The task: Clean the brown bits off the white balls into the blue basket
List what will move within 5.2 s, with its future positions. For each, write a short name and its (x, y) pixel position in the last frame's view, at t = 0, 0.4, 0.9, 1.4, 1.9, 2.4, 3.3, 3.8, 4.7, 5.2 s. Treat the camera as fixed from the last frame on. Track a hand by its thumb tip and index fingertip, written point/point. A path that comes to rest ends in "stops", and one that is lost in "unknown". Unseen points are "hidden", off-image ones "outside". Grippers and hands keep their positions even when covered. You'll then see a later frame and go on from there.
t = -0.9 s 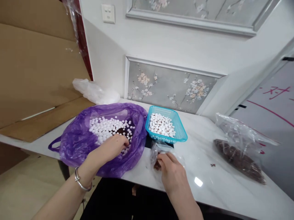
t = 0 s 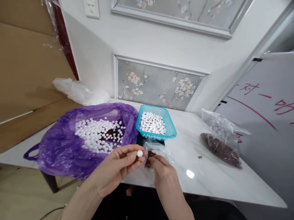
small white ball: (140, 153) (148, 159) (150, 162) (150, 165) (151, 167) (151, 168) (151, 169) (149, 168) (146, 168) (147, 166)
left hand: (136, 154)/(137, 150) (145, 159)/(145, 154) (147, 162)/(148, 156) (148, 164)/(149, 160) (149, 164)/(149, 163) (148, 165)/(148, 165) (149, 168)/(149, 168) (147, 168)/(146, 169) (146, 171)/(146, 168) (148, 174)/(147, 165)
right hand: (152, 162)/(143, 159) (156, 162)/(151, 162) (156, 167)/(155, 165) (154, 173)/(155, 175) (151, 170)/(151, 174) (151, 171)/(152, 175) (149, 171)/(153, 172) (146, 168)/(151, 171) (156, 168)/(154, 170) (157, 169)/(154, 174)

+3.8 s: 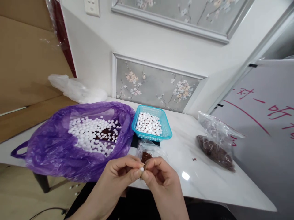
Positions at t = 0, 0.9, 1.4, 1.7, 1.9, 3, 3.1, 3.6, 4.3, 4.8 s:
left hand: (139, 169)/(138, 171) (138, 173)/(138, 170) (139, 176)/(139, 167) (140, 174)/(140, 172) (140, 171)/(138, 173) (144, 119)/(145, 107) (135, 117)/(137, 108) (106, 144)/(106, 147) (100, 152)/(105, 155) (110, 143)/(113, 143)
right hand: (138, 170)/(143, 172) (148, 169)/(146, 172) (149, 171)/(146, 175) (148, 172)/(145, 177) (149, 172)/(146, 177) (150, 163)/(143, 162) (147, 163)/(138, 161) (142, 166)/(137, 163) (142, 168)/(136, 170) (147, 162)/(142, 160)

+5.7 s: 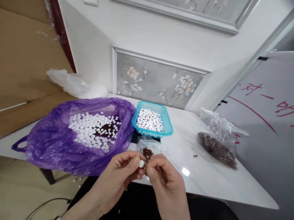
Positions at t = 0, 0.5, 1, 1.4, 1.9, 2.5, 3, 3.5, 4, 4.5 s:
small white ball: (142, 164) (142, 165) (142, 165) (141, 161) (138, 164) (132, 135) (129, 118) (129, 118) (131, 119) hidden
left hand: (139, 158)/(140, 163) (139, 162)/(140, 164) (140, 162)/(140, 165) (137, 157)/(140, 159) (138, 167)/(139, 163) (144, 120)/(146, 116) (114, 124)/(120, 125) unknown
right hand: (145, 165)/(144, 173) (143, 166)/(142, 175) (141, 165)/(142, 170) (156, 160)/(154, 158) (153, 163)/(151, 162) (144, 161)/(137, 159) (143, 160)/(135, 162) (143, 160)/(136, 162) (143, 162)/(135, 169) (148, 164)/(139, 163)

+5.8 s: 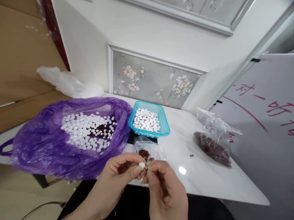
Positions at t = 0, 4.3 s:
right hand: (147, 170)/(142, 175) (150, 125)/(143, 125)

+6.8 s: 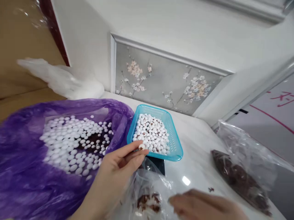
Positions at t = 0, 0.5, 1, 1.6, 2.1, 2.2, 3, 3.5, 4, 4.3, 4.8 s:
small white ball: hidden hidden hidden (100, 176) (142, 208) (141, 206) outside outside outside outside outside
left hand: (140, 151)/(138, 141) (109, 148)/(117, 143) (86, 172)/(96, 175) (94, 181)/(97, 172) (138, 207)/(139, 192) (139, 207)/(139, 191) (139, 218)/(140, 209) outside/(138, 219) outside (135, 219)/(137, 217) outside

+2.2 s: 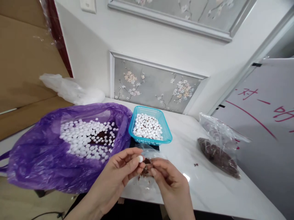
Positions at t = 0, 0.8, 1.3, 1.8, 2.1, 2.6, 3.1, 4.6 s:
small white ball: (140, 159) (142, 164) (142, 167) (142, 168) (141, 167) (134, 167) hidden hidden
left hand: (139, 158)/(138, 153) (139, 162)/(140, 161) (140, 164)/(139, 163) (139, 168)/(140, 168) (137, 164)/(138, 164) (132, 172)/(132, 169) (141, 128)/(138, 114) (102, 143)/(105, 148)
right hand: (149, 169)/(147, 167) (142, 171)/(143, 175) (142, 172)/(143, 176) (140, 168)/(143, 173) (140, 167)/(142, 169) (146, 172)/(141, 177) (144, 173)/(136, 174) (142, 172)/(135, 176)

